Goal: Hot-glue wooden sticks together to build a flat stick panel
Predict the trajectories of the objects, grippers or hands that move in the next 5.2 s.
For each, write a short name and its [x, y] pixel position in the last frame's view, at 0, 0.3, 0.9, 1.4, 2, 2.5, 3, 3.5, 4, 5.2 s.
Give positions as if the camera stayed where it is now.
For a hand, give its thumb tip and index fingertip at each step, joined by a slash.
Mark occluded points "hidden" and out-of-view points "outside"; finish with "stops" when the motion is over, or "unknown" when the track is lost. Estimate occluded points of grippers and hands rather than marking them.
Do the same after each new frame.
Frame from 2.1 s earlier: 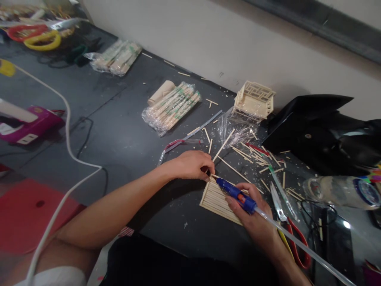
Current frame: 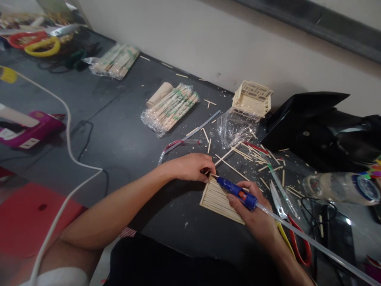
blue hot glue gun: [238, 193] [236, 193] [235, 193] [237, 194] [246, 195] [258, 202] [274, 210] [271, 214] [273, 210] [278, 204]
thin wooden stick: [229, 152] [229, 152] [228, 152] [229, 152] [229, 151] [228, 152] [226, 154] [223, 157] stops
left hand: [206, 182]/[213, 179] [206, 182]/[213, 179] [206, 183]/[211, 179] [210, 181]/[211, 179] [209, 181]/[211, 180] [209, 181]/[211, 180] [211, 180]/[211, 180] stops
right hand: [230, 194]/[235, 191] [227, 194]/[233, 191] [226, 194]/[231, 191] [229, 194]/[235, 192] [237, 195]/[243, 192] [248, 201]/[254, 200] [263, 208]/[270, 206] [260, 210]/[267, 211] [263, 208]/[270, 208] [267, 203]/[272, 204]

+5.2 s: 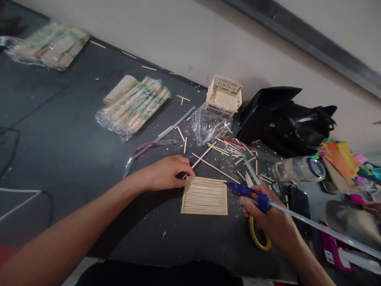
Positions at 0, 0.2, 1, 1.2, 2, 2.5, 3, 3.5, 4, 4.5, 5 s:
blue hot glue gun: [251, 195] [254, 193] [280, 213] [278, 222] [282, 245] [341, 172] [322, 169] stops
thin wooden stick: [201, 158] [200, 158] [222, 162] [228, 165] [231, 166] [228, 161] [230, 182] [219, 182] stops
left hand: [190, 182]/[194, 183] [190, 182]/[193, 182] [193, 172]/[203, 163] [201, 173]/[203, 173] [203, 174]/[205, 175] [201, 171]/[204, 170] [202, 180]/[205, 182] [196, 172]/[199, 175] [184, 174]/[191, 180] stops
right hand: [242, 196]/[247, 196] [242, 192]/[246, 199] [280, 213]/[272, 216] [276, 222]/[271, 226] [276, 248]/[270, 246] [327, 175]/[327, 183] [301, 208]/[312, 188] [237, 186]/[225, 183] stops

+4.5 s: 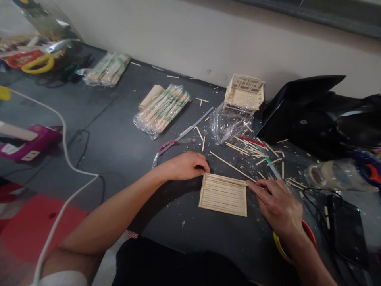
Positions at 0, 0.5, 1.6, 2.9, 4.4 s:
thin wooden stick: [235, 181] [235, 181] [236, 180] [235, 179] [252, 176]
left hand: [202, 172]/[208, 177] [203, 172]/[208, 178] [206, 174]/[207, 179] [207, 175]/[206, 177] [244, 174]/[244, 180]
right hand: [259, 187]/[245, 182] [259, 187]/[245, 182] [250, 181]/[242, 179] [248, 182]/[240, 181] [290, 238]/[291, 216]

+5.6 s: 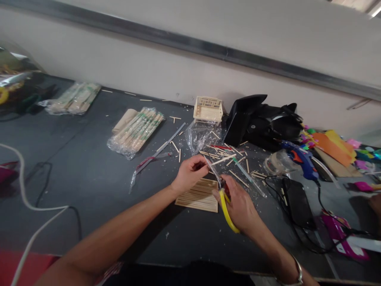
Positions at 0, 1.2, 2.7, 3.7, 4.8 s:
thin wooden stick: [215, 163] [213, 163] hidden hidden [200, 179]
scissors with red and yellow handles: [223, 188] [222, 183] [246, 194] [248, 197] [251, 196]
left hand: [210, 167]/[210, 168] [210, 165]/[209, 169] [213, 183]/[214, 186] [211, 181]/[214, 183] [184, 174]/[188, 179]
right hand: [217, 189]/[215, 180] [219, 185]/[215, 178] [246, 199]/[246, 185] [247, 195]/[246, 186] [215, 181]/[212, 183]

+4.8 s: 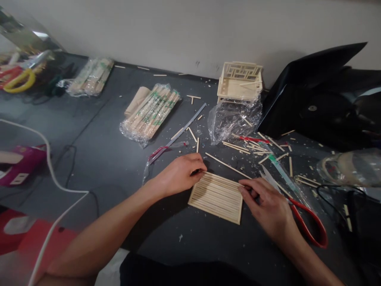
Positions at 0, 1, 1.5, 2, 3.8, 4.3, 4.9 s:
blue hot glue gun: outside outside outside outside outside [251, 186] [236, 187]
thin wooden stick: [221, 179] [221, 178] [223, 178] [221, 178] [197, 129] [198, 126] [203, 139]
left hand: [203, 171]/[207, 176] [202, 171]/[208, 172] [205, 172]/[207, 177] [205, 172]/[208, 173] [193, 148]/[204, 151] [189, 143]/[195, 132] [193, 155]/[206, 152]
right hand: [242, 184]/[237, 184] [243, 187]/[239, 182] [242, 185]/[238, 190] [243, 185]/[238, 183] outside [239, 198]/[238, 193] [228, 196]/[224, 186]

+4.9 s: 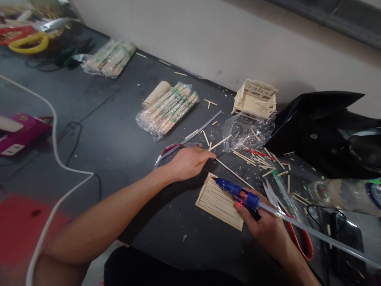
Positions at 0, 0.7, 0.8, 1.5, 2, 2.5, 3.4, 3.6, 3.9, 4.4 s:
blue hot glue gun: [240, 195] [236, 195] [236, 196] [236, 199] [240, 201] [245, 206] [268, 220] [272, 224] [273, 223] [276, 223]
thin wooden stick: [218, 145] [224, 152] [225, 152] [226, 151] [227, 149] [228, 149] [228, 148] [226, 150] [226, 149] [224, 152]
left hand: [206, 158]/[217, 157] [211, 173]/[211, 177] [210, 175]/[211, 177] [209, 175]/[209, 177] [209, 176]/[208, 178] [210, 175]/[208, 178] [208, 174]/[207, 178] [208, 175]/[207, 178] [208, 175]/[206, 178] [209, 181]/[203, 182]
right hand: [238, 202]/[234, 192] [234, 201]/[231, 191] [233, 201]/[230, 190] [237, 202]/[231, 192] [241, 206]/[234, 195] [246, 211]/[240, 200] [266, 226]/[261, 214] [269, 229]/[263, 215] [273, 232]/[267, 217] [274, 232]/[270, 218]

